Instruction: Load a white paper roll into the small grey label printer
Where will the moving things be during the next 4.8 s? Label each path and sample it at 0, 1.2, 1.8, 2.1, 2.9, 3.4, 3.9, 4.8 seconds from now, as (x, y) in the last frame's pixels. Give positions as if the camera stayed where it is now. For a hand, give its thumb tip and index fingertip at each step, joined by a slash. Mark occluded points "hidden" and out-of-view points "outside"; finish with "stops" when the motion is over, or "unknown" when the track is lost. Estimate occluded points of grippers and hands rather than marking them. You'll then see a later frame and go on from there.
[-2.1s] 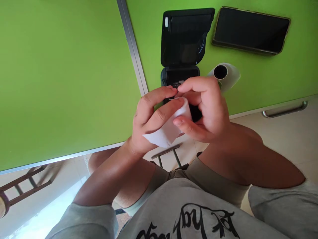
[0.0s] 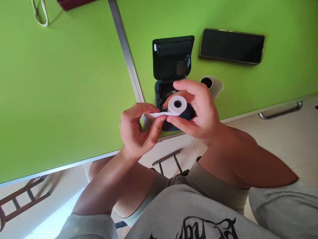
small grey label printer: (166, 92) (166, 92) (166, 92) (166, 92) (174, 108) (172, 104) stops
white paper roll with narrow core: (177, 106) (176, 108) (177, 104) (182, 109) (179, 90) (175, 103) (176, 105) (178, 113)
left hand: (166, 117)/(156, 109) (181, 120)/(179, 98) (182, 122)/(175, 94) (184, 127)/(183, 97) (176, 116)/(162, 85) (163, 109)/(156, 83) (175, 119)/(157, 80) (166, 104)/(164, 82)
right hand: (169, 121)/(171, 86) (170, 121)/(168, 100) (180, 113)/(175, 83) (171, 121)/(167, 91) (178, 94)/(176, 88) (181, 107)/(184, 114) (203, 75)/(204, 62) (178, 96)/(186, 76)

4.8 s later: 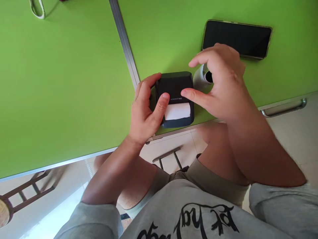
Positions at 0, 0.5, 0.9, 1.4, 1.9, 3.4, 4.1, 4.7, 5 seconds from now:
small grey label printer: (175, 98) (174, 96) (176, 98) (177, 92) (171, 97) (169, 96) (174, 97) (175, 101) (175, 99)
white paper roll with narrow core: (177, 111) (177, 111) (177, 111) (177, 117) (173, 123) (169, 115) (178, 100) (185, 98) (282, 47)
left hand: (166, 100)/(165, 76) (168, 99)/(160, 76) (157, 98)/(159, 91) (163, 101)/(163, 80) (143, 90)/(163, 90) (144, 78)/(163, 87) (161, 85)/(168, 86) (160, 93)/(159, 76) (159, 91)/(158, 76)
right hand: (179, 91)/(188, 69) (179, 88)/(188, 71) (197, 106)/(195, 110) (197, 83)/(186, 103) (171, 110)/(172, 94) (169, 112)/(168, 91) (186, 82)/(186, 84) (189, 102)/(176, 79) (273, 46)/(261, 37)

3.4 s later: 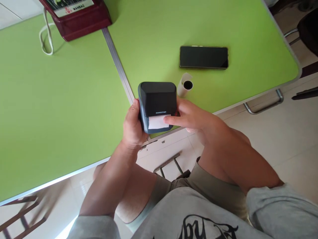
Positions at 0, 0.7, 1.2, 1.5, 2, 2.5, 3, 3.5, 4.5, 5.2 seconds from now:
small grey label printer: (158, 106) (160, 107) (163, 110) (162, 108) (162, 108) (163, 108) (160, 109) (163, 109) (162, 108) (163, 111)
white paper roll with narrow core: (159, 121) (163, 109) (169, 106) (233, 64) (205, 74) stops
white paper roll with wide black core: (186, 86) (186, 86) (186, 86) (186, 86) (186, 86) (185, 88) (181, 91) (179, 89) (181, 87) (162, 101)
left hand: (136, 95)/(153, 100) (148, 99)/(156, 99) (150, 105)/(148, 92) (149, 103)/(148, 92) (149, 104)/(149, 92) (150, 105)/(150, 92) (152, 106)/(149, 90) (153, 108)/(147, 87) (152, 110)/(145, 87) (150, 108)/(147, 94)
right hand: (160, 119)/(157, 102) (168, 95)/(168, 97) (173, 109)/(161, 93) (226, 64)/(219, 58) (198, 82)/(206, 67) (178, 97)/(187, 72) (178, 98)/(173, 86) (179, 99)/(171, 85) (178, 93)/(179, 75) (167, 101)/(163, 102)

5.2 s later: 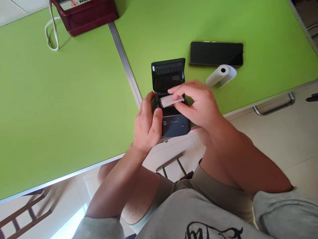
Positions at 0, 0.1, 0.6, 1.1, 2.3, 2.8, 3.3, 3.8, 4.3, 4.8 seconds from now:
white paper roll with wide black core: (172, 100) (172, 102) (173, 113) (176, 122) stops
left hand: (159, 109)/(155, 93) (159, 109)/(155, 93) (173, 121)/(153, 87) (178, 125)/(154, 87) (174, 125)/(157, 96) (179, 141)/(158, 105) (177, 142)/(160, 104) (179, 140)/(160, 104) (180, 138)/(157, 107) (179, 136)/(157, 107)
right hand: (176, 101)/(172, 102) (178, 102)/(174, 105) (189, 92)/(186, 86) (190, 77)/(187, 75) (176, 94)/(170, 94) (184, 87)/(174, 92) (184, 88)/(176, 93) (177, 101)/(173, 93) (181, 104)/(184, 88) (179, 86)/(177, 93)

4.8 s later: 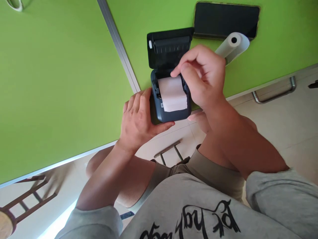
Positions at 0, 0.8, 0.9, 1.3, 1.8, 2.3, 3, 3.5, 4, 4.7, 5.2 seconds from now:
white paper roll with narrow core: (230, 46) (230, 46) (230, 46) (230, 46) (230, 46) (230, 46) (230, 46) (231, 46) (173, 79) (171, 94) (174, 96)
white paper roll with wide black core: (172, 92) (173, 92) (173, 92) (173, 89) (229, 36) (209, 53) (200, 58) stops
left hand: (177, 123)/(153, 90) (177, 123)/(154, 89) (177, 123)/(154, 89) (176, 123)/(153, 88) (177, 124)/(154, 89) (178, 124)/(154, 89) (177, 123)/(153, 90) (177, 125)/(152, 90) (177, 124)/(153, 89) (175, 123)/(167, 98) (173, 122)/(167, 100)
right hand: (178, 61)/(175, 72) (172, 89)/(163, 85) (172, 89)/(163, 86) (172, 90)/(160, 66) (225, 31)/(196, 26) (190, 67)/(195, 48) (195, 73)/(202, 43) (221, 56)/(233, 33) (177, 85)/(166, 77) (182, 98)/(176, 95) unknown

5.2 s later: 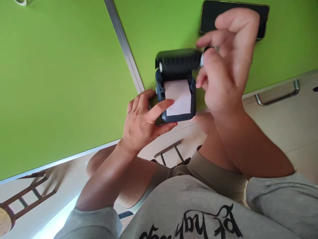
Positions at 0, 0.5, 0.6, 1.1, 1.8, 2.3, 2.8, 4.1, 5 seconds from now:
white paper roll with narrow core: (178, 96) (178, 106) stops
left hand: (176, 123)/(171, 100) (178, 124)/(168, 90) (178, 123)/(167, 91) (161, 100)/(146, 98) (147, 101)/(132, 116) (147, 106)/(139, 114) (148, 102)/(139, 109) (148, 96)/(160, 72) (152, 101)/(153, 85)

